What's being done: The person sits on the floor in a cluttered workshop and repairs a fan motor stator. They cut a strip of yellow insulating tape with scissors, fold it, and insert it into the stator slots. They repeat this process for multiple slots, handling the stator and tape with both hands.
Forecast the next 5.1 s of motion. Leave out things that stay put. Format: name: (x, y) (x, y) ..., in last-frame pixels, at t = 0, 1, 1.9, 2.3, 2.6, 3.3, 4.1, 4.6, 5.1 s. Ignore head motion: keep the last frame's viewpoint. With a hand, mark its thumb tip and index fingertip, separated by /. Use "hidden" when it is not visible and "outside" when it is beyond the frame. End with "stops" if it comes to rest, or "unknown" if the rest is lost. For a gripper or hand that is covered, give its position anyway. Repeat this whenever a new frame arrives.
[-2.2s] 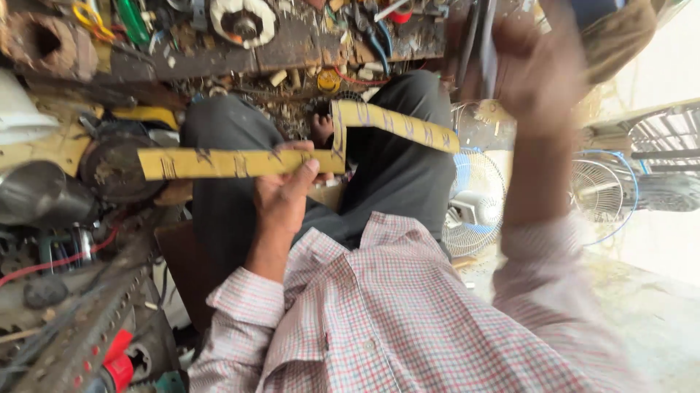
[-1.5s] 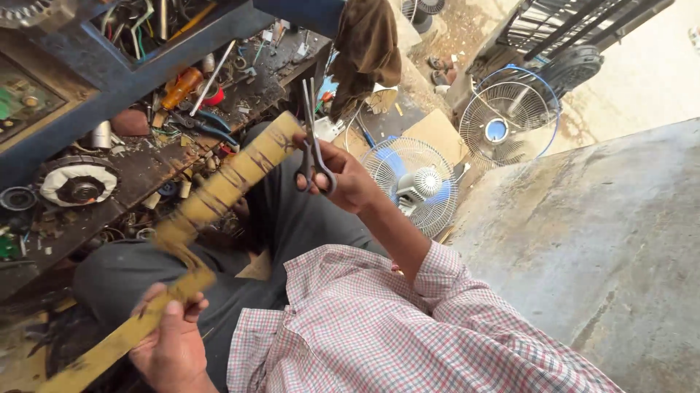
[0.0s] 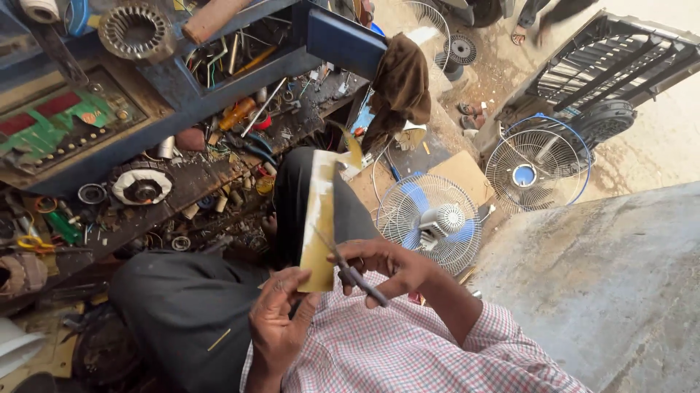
metal scissors with grey handles: (348, 269) (311, 311) (303, 278) (330, 235) (313, 243) (290, 303) (270, 341) (300, 298) (281, 285)
long yellow insulating strip: (322, 202) (327, 193) (352, 213) (320, 222) (308, 226) (277, 273) (289, 277) (232, 261) (237, 257)
left hand: (310, 292)/(303, 271) (235, 276)/(226, 271) (264, 288)/(256, 279) (241, 298)/(236, 294) (241, 305)/(227, 291) (211, 268)/(251, 253) (291, 285)/(291, 269) (234, 263)/(235, 262) (242, 255)/(241, 259)
right hand: (371, 303)/(335, 255) (345, 346)/(308, 306) (324, 320)/(294, 266) (340, 277)/(324, 224) (323, 284)/(304, 232) (328, 344)/(276, 295) (317, 354)/(266, 325) (329, 335)/(292, 296) (299, 320)/(268, 280)

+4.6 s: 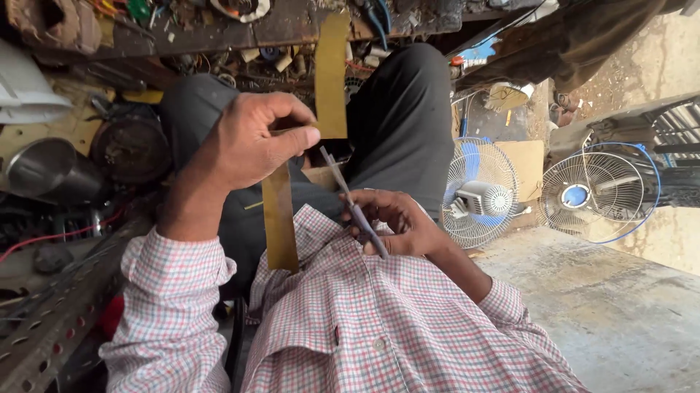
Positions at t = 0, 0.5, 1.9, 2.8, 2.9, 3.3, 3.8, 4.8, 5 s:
metal scissors with grey handles: (352, 204) (341, 183) (351, 187) (355, 186) (360, 196) (349, 178) (372, 190) (408, 131) (348, 139)
long yellow insulating strip: (312, 133) (316, 131) (328, 140) (315, 147) (300, 145) (305, 159) (367, 185) (416, 98) (347, 123)
straight yellow insulating strip offcut: hidden hidden hidden hidden hidden outside (153, 33) outside outside
left hand: (314, 136)/(313, 136) (323, 132)/(317, 135) (337, 136)/(330, 133) (326, 127)/(316, 129) (313, 116)/(302, 118) (277, 58)/(266, 62) (211, 60)/(193, 35) (137, 33)/(145, 35) (241, 114)/(223, 76)
right hand: (366, 253)/(343, 198) (343, 225)/(328, 170) (351, 221)/(340, 171) (364, 223)/(348, 183) (374, 230)/(356, 191) (368, 233)/(338, 187) (391, 228)/(364, 186) (415, 179)/(402, 124) (384, 175)/(356, 137)

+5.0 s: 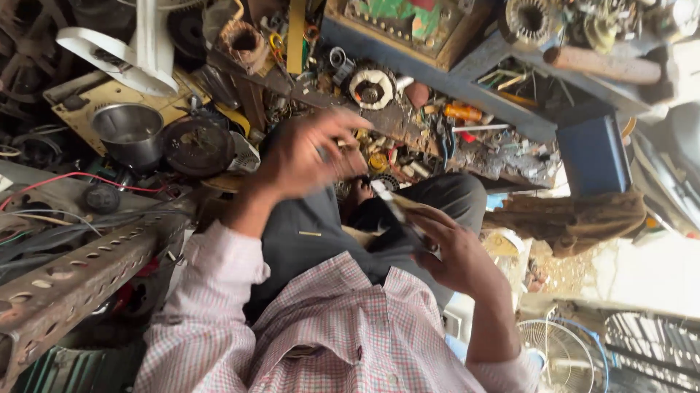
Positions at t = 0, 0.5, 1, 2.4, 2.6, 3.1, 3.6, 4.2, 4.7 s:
metal scissors with grey handles: (402, 216) (430, 219) (429, 222) (383, 247) (386, 246) (381, 247) (410, 257) hidden hidden
long yellow insulating strip: (407, 204) (387, 214) (429, 185) (397, 181) (396, 176) (407, 170) (406, 167) (411, 169) hidden
small folded yellow insulation piece: hidden hidden hidden hidden hidden hidden (368, 202) (395, 242) (395, 236)
left hand: (353, 162)/(355, 133) (360, 240)/(367, 208) (345, 179)/(344, 168) (374, 210)/(370, 206) (375, 208)/(371, 205) (373, 206)/(369, 203) (363, 200)/(359, 188) (388, 240)/(390, 233) (395, 242)/(398, 224)
right hand: (418, 256)/(411, 217) (416, 246)/(390, 221) (435, 236)/(441, 204) (371, 287)/(376, 241) (373, 287)/(376, 241) (368, 284)/(373, 242) (403, 295)/(415, 258) (403, 251)/(402, 238) (400, 245)/(401, 230)

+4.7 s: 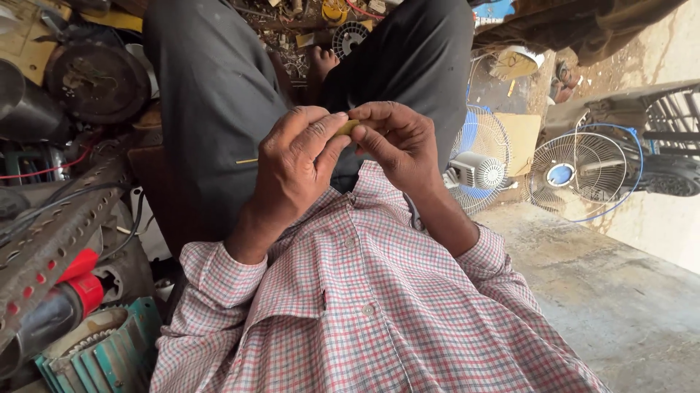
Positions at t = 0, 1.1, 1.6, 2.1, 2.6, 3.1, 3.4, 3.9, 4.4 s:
small folded yellow insulation piece: (348, 127) (342, 122) (300, 103) (275, 111) (294, 114) (369, 151) (361, 147) (360, 144) (359, 137)
slotted metal stator ring: hidden hidden hidden hidden (353, 51) (398, 134) (393, 138) (390, 138) (384, 137)
left hand: (349, 135)/(341, 112) (339, 129)/(335, 117) (299, 109)/(289, 98) (276, 121)/(267, 108) (292, 118)/(285, 111) (361, 160)/(354, 150) (357, 149)/(350, 143) (357, 147)/(355, 138) (360, 144)/(356, 132)
right hand: (360, 134)/(357, 113) (354, 131)/(351, 119) outside unknown

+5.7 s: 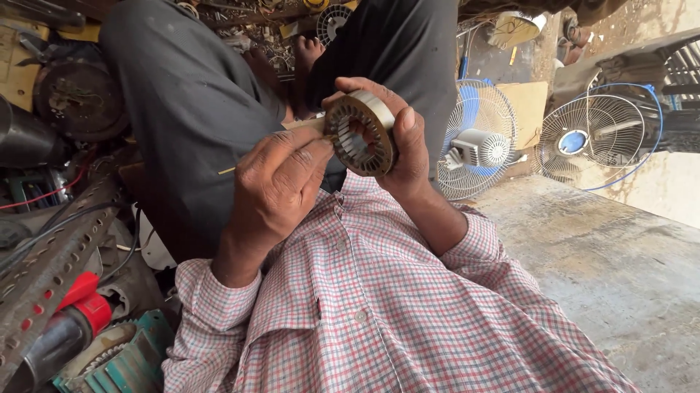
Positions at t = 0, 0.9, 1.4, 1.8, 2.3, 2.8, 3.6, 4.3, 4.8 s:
metal scissors with grey handles: hidden hidden hidden hidden hidden hidden (395, 177) (344, 188) (340, 185)
small folded yellow insulation piece: (329, 138) (332, 138) (340, 136) (347, 134) (329, 129) (311, 123) (311, 120) (332, 131) (334, 129)
slotted metal stator ring: (362, 133) (359, 131) (380, 117) (375, 126) (323, 115) (282, 110) (294, 127) (315, 148) (315, 146)
left hand: (331, 150)/(328, 140) (330, 142)/(324, 132) (302, 136)/(301, 131) (342, 146)/(335, 133) (337, 156)/(318, 121) (302, 166)/(294, 134) (335, 174)/(315, 146) (352, 192)/(328, 166) (353, 187)/(336, 165)
right hand: (414, 116)/(344, 86) (414, 109)/(342, 81) (437, 67)/(346, 73) (441, 78)/(346, 83) (357, 111)/(331, 69) (339, 130)/(333, 98) (406, 206)/(406, 169) (350, 240)/(335, 179) (346, 238)/(331, 180)

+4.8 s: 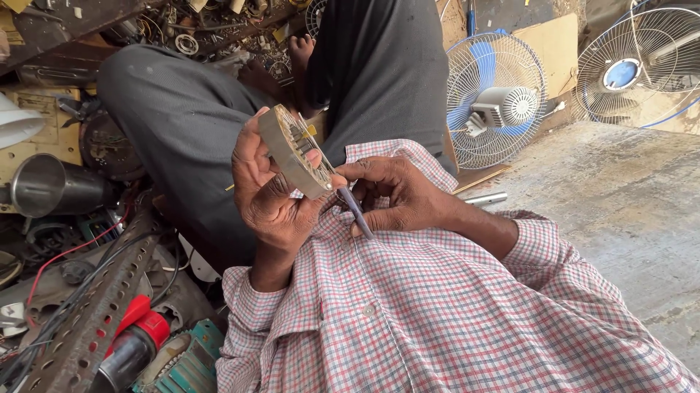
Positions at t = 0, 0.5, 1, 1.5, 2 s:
metal scissors with grey handles: (336, 181) (341, 182) (346, 186) (348, 183) (385, 170)
slotted metal stator ring: (295, 151) (296, 151) (296, 155) (302, 154) (278, 144)
left hand: (346, 181)/(313, 166) (344, 189)/(312, 166) (341, 199)/(312, 171) (346, 199)/(319, 169) (327, 198)/(288, 160)
right hand: (353, 232)/(328, 177) (357, 226)/(331, 178) (363, 230)/(337, 182) (362, 231)/(336, 177) (401, 213)/(377, 159)

